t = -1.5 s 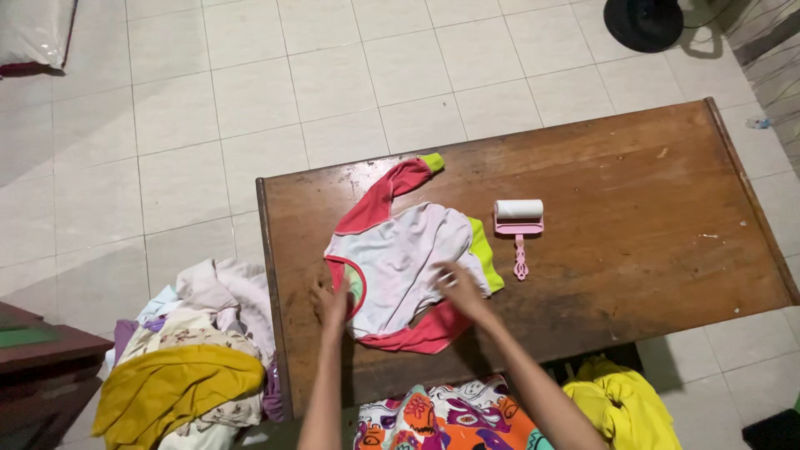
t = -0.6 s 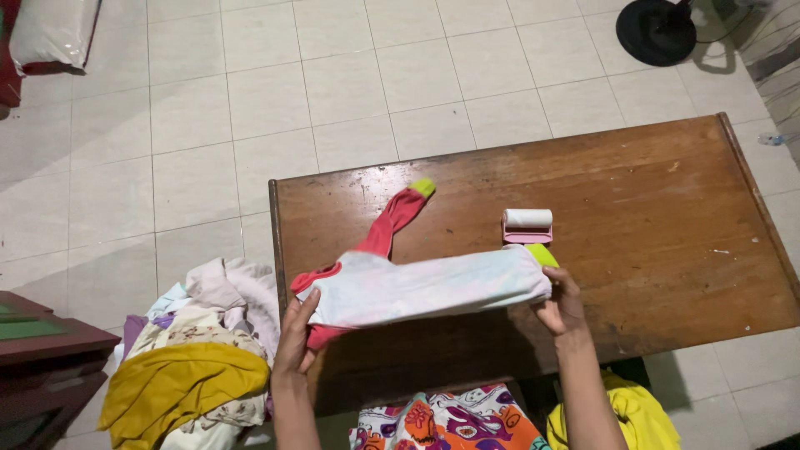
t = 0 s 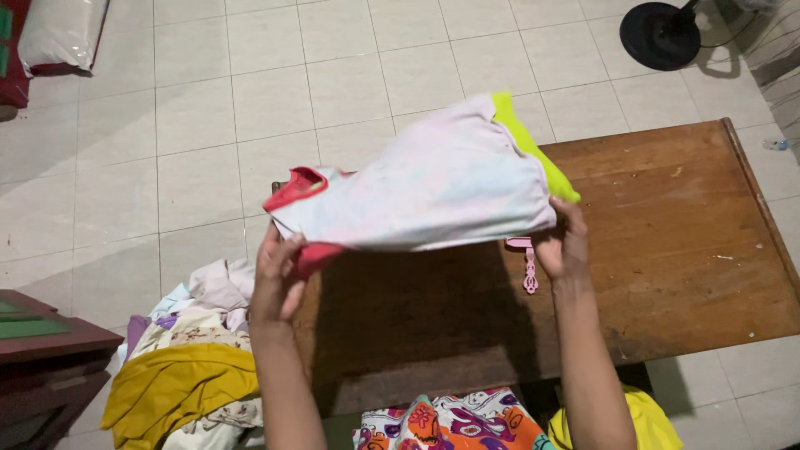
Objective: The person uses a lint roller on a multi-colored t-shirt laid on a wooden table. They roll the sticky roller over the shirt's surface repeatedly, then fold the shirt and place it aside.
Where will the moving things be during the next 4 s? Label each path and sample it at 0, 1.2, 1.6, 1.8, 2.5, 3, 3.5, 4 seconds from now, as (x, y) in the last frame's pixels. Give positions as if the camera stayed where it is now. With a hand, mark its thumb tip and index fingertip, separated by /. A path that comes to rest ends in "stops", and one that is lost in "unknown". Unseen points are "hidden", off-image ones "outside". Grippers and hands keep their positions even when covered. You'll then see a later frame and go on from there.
pastel shirt with red sleeves and lime hem: (425, 194) (408, 248) stops
pink lint roller: (525, 244) (525, 244) (531, 234) (489, 230) (501, 279) (419, 278) (426, 250) (469, 215)
left hand: (298, 240)/(294, 207) (360, 328)/(336, 310) (376, 328)/(358, 294) (365, 321)/(352, 291) (358, 328)/(339, 292) (373, 313)/(345, 279) (385, 281)/(371, 245) (391, 289)/(372, 242)
right hand: (554, 199)/(542, 184) (510, 282)/(526, 265) (521, 259)/(534, 247) (490, 254)/(497, 245) (511, 276)/(525, 274) (431, 274)/(440, 270) (439, 250)/(450, 247) (480, 222)/(494, 214)

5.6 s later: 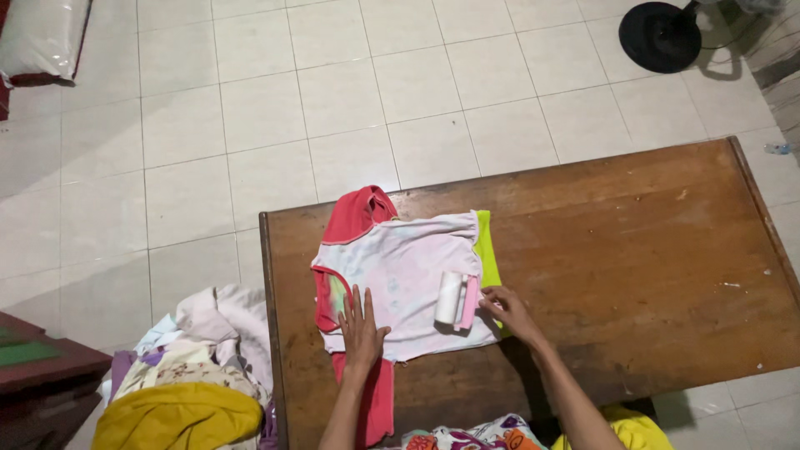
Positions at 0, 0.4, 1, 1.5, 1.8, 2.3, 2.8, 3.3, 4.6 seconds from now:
pastel shirt with red sleeves and lime hem: (402, 289) (416, 315) (423, 317) stops
pink lint roller: (465, 301) (455, 306) (496, 264) (479, 253) (464, 296) (497, 309) (546, 322) (525, 325) (520, 317)
left hand: (388, 330)/(365, 289) (382, 332)/(367, 301) (380, 327)/(354, 281) (371, 319)/(349, 278) (417, 340)/(399, 301) (436, 358)/(409, 315) (439, 362)/(406, 325) (496, 362)/(451, 316) (507, 351)/(460, 309)
right hand: (484, 304)/(486, 306) (472, 307)/(481, 308) (499, 258)/(514, 251) (489, 249)/(499, 246) (479, 288)/(487, 287) (517, 307)/(524, 305) (564, 321)/(571, 317) (541, 355)/(542, 347) (533, 339)/(527, 322)

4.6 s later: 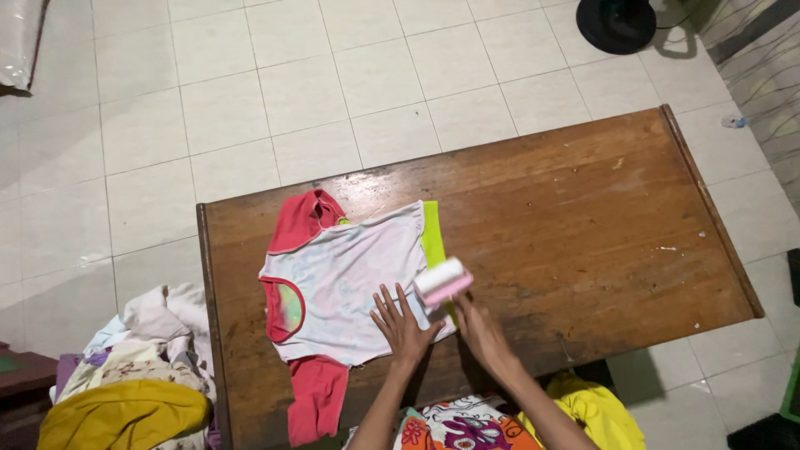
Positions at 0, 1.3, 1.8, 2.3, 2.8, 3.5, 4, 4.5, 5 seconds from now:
pastel shirt with red sleeves and lime hem: (351, 286) (351, 286) (351, 286) (351, 286) (351, 286) (351, 286) (351, 286) (363, 302) (361, 307)
pink lint roller: (446, 288) (480, 317) (368, 337) (324, 347) (349, 327) (345, 297) (286, 257) (348, 259) (351, 218)
left hand: (443, 325)/(395, 284) (366, 333)/(350, 300) (324, 350)/(301, 324) (312, 366)/(290, 351) (312, 368)/(308, 369) (318, 339)/(299, 327) (285, 340)/(267, 327) (294, 286)/(287, 285) (292, 251)/(291, 251)
right hand: (458, 308)/(454, 292) (512, 329)/(490, 311) (390, 336)/(379, 328) (362, 343)/(343, 338) (379, 323)/(363, 321) (372, 316)/(360, 302) (315, 276)/(312, 256) (370, 281)/(372, 270) (350, 254)/(364, 246)

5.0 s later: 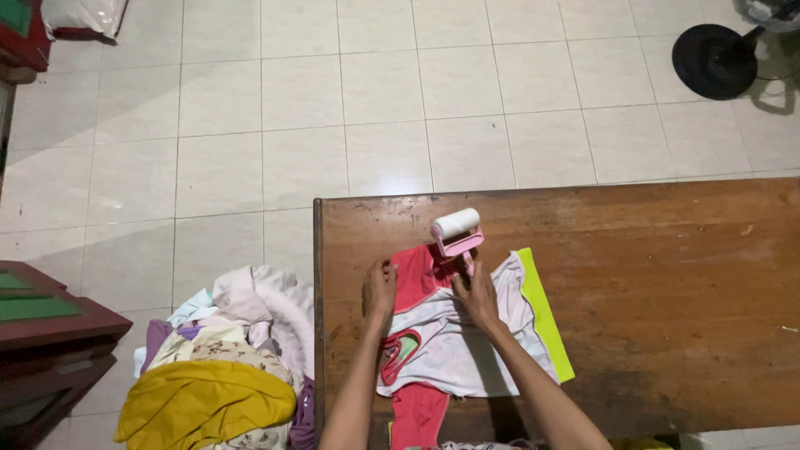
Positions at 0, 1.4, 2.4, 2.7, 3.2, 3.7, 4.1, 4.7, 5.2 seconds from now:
pink lint roller: (460, 240) (429, 311) (412, 252) (427, 268) (415, 204) (418, 232) (421, 269) (408, 257) (395, 236)
left hand: (394, 265)/(388, 263) (422, 346)/(408, 326) (418, 344)/(412, 319) (420, 343)/(416, 313) (433, 329)/(421, 305) (427, 338)/(412, 304) (413, 318)/(411, 287) (406, 343)/(402, 312) (416, 347)/(402, 319)
right hand: (455, 277)/(470, 270) (452, 341)/(449, 315) (418, 279)/(416, 253) (433, 295)/(431, 275) (422, 230)/(419, 214) (421, 258)/(421, 235) (429, 297)/(427, 271) (418, 283)/(414, 264) (405, 262)/(401, 242)

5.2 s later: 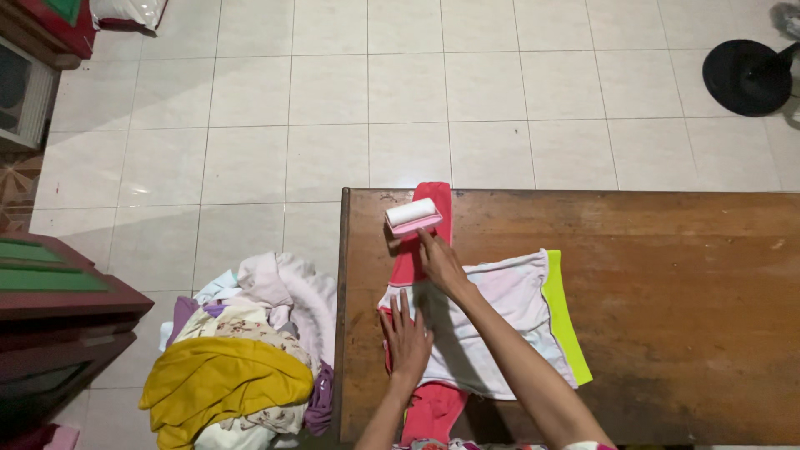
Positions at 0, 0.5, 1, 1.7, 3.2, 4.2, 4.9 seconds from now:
pastel shirt with red sleeves and lime hem: (476, 328) (469, 306) (465, 286) stops
pink lint roller: (415, 221) (435, 251) (422, 278) (444, 258) (506, 226) (552, 308) (518, 310)
left hand: (430, 333)/(418, 304) (430, 330)/(417, 295) (419, 343)/(418, 315) (437, 347)/(424, 313) (486, 337)/(469, 290) (513, 336)/(491, 291) (458, 335)/(449, 301)
right hand: (424, 247)/(421, 228) (439, 279)/(440, 256) (428, 311)/(429, 283) (446, 288)/(449, 265) (511, 247)/(508, 232) (556, 339)/(556, 314) (547, 336)/(536, 315)

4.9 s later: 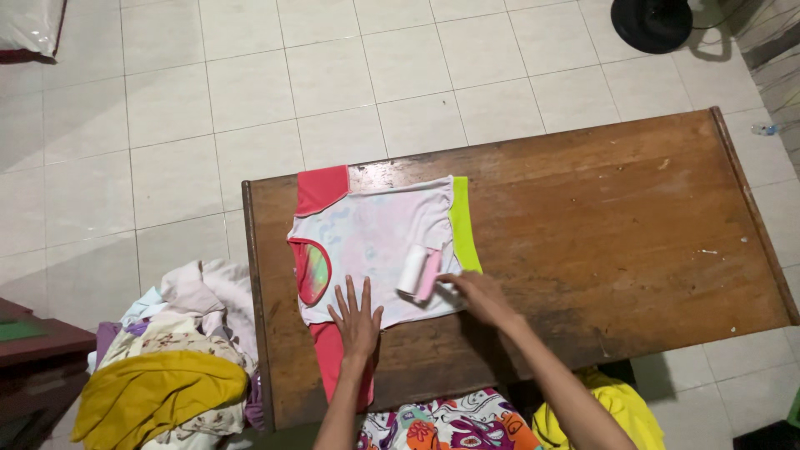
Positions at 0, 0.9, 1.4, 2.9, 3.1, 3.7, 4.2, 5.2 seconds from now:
pastel shirt with red sleeves and lime hem: (379, 254) (379, 254) (379, 254) (393, 229) stops
pink lint roller: (425, 275) (498, 285) (428, 300) (380, 298) (404, 291) (407, 309) (365, 304) (392, 385)
left hand: (380, 309)/(365, 278) (349, 331)/(336, 305) (343, 343)/(327, 312) (358, 359)/(353, 354) (354, 357)/(353, 354) (371, 384)/(359, 360) (363, 399)/(352, 378) (373, 430)/(379, 418)
right hand: (453, 294)/(442, 277) (512, 292)/(511, 283) (446, 303)/(441, 295) (383, 341)/(390, 322) (385, 336)/(398, 327) (400, 353)/(410, 345) (375, 330)/(377, 309) (408, 411)/(400, 389)

